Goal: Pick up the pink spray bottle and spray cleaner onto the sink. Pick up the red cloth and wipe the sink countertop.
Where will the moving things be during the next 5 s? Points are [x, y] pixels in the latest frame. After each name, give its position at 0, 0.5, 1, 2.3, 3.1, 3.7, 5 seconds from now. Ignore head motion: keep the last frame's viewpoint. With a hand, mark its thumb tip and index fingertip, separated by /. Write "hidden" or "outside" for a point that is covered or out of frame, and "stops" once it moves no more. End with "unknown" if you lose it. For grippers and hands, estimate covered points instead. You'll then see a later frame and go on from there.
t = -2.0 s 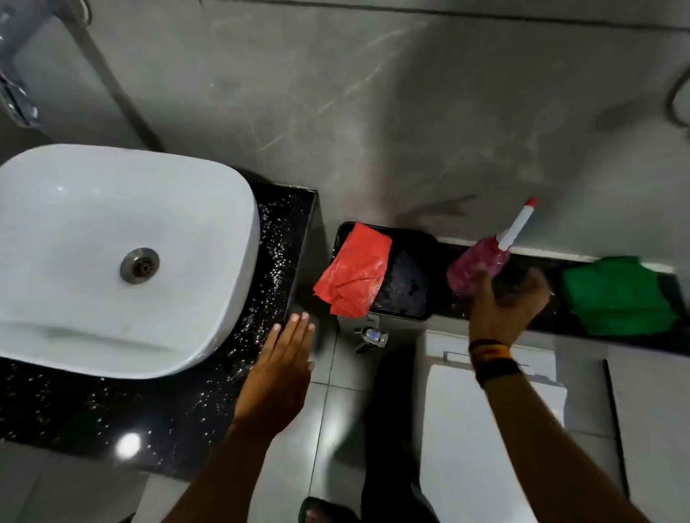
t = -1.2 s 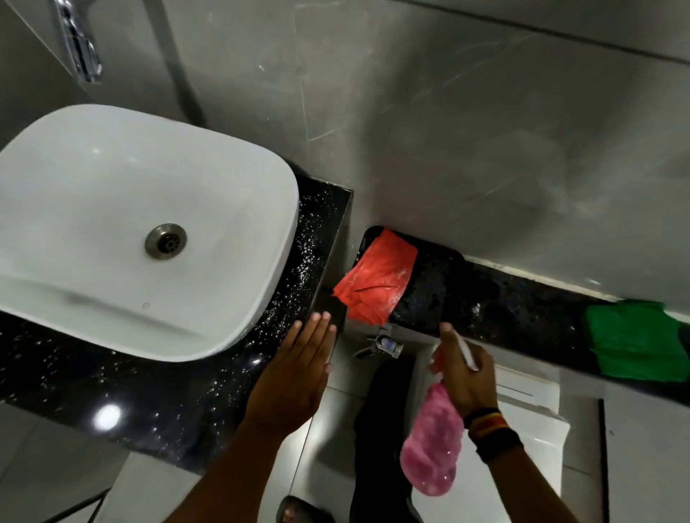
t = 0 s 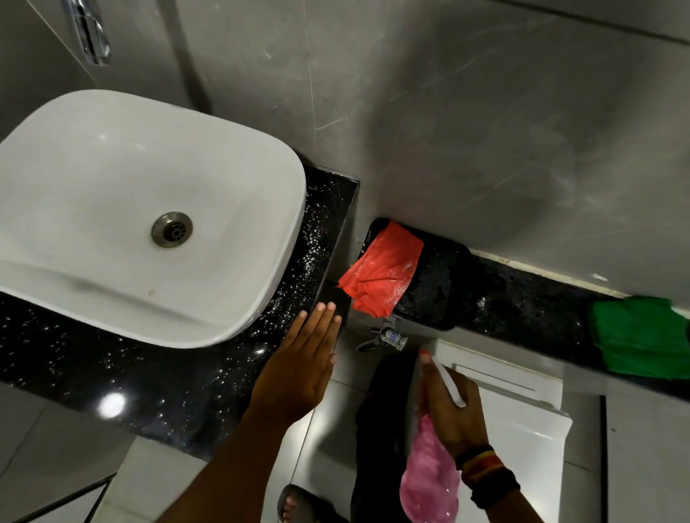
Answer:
pink spray bottle: [431, 462] [425, 447] [429, 468] [475, 386] [516, 286] stops
red cloth: [384, 270] [384, 270] [384, 270] [384, 270] [384, 270] [384, 266] [332, 215]
right hand: [431, 356]/[422, 392] [431, 345]/[419, 377] [433, 369]/[422, 403] [505, 308]/[484, 320] [466, 293]/[468, 293] [402, 245]/[406, 253] [306, 246]/[301, 223]

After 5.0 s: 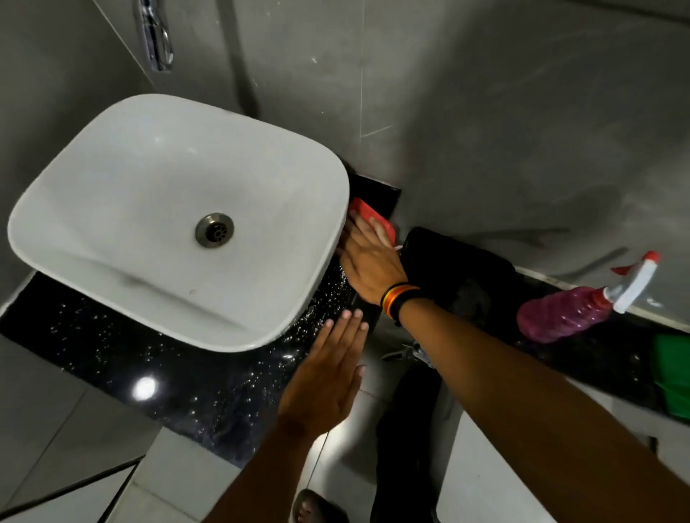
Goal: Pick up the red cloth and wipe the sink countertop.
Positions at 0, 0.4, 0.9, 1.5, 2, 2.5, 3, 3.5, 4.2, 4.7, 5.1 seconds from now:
red cloth: [372, 224] [327, 315] [282, 385] [238, 416] [199, 372] [195, 391] [87, 341] [70, 334] [178, 401] [237, 425] [259, 429]
left hand: [362, 364]/[362, 323] [308, 427]/[304, 379] [245, 438]/[236, 387] [186, 442]/[173, 391] [159, 467]/[151, 412] [212, 394]/[227, 351] [100, 329]/[109, 292] [50, 313]/[23, 296] [176, 384]/[138, 368] [289, 433]/[262, 392] [218, 454]/[202, 410]
right hand: [344, 255]/[339, 230] [306, 342]/[303, 308] [296, 388]/[269, 362] [229, 409]/[255, 361] [186, 396]/[217, 352] [240, 399]/[264, 364] [237, 398]/[265, 362] [236, 399]/[265, 364] [248, 402]/[261, 362] [281, 426]/[282, 385] [244, 433]/[254, 385]

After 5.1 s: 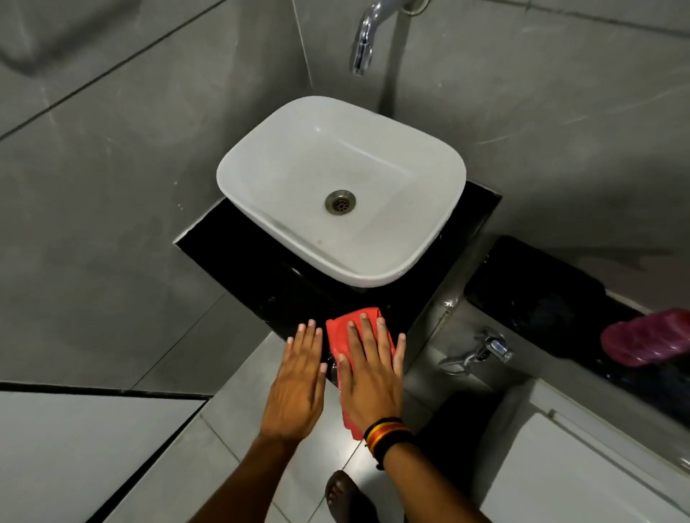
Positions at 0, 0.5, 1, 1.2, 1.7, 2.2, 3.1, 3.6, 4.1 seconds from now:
red cloth: [359, 350] [460, 242] [475, 216] [475, 227] [420, 290] [352, 375] [346, 365] [367, 361] [460, 250]
left hand: [323, 363]/[316, 328] [401, 334]/[404, 301] [403, 332]/[406, 301] [404, 332]/[407, 300] [380, 340]/[380, 304] [280, 354]/[278, 318] [294, 289]/[287, 269] [335, 332]/[337, 306] [395, 327]/[401, 298]
right hand: [343, 354]/[355, 322] [451, 239]/[461, 220] [471, 209]/[479, 193] [474, 223]/[478, 208] [408, 301]/[409, 274] [326, 374]/[320, 326] [315, 379]/[289, 363] [398, 389]/[356, 360] [472, 258]/[452, 238]

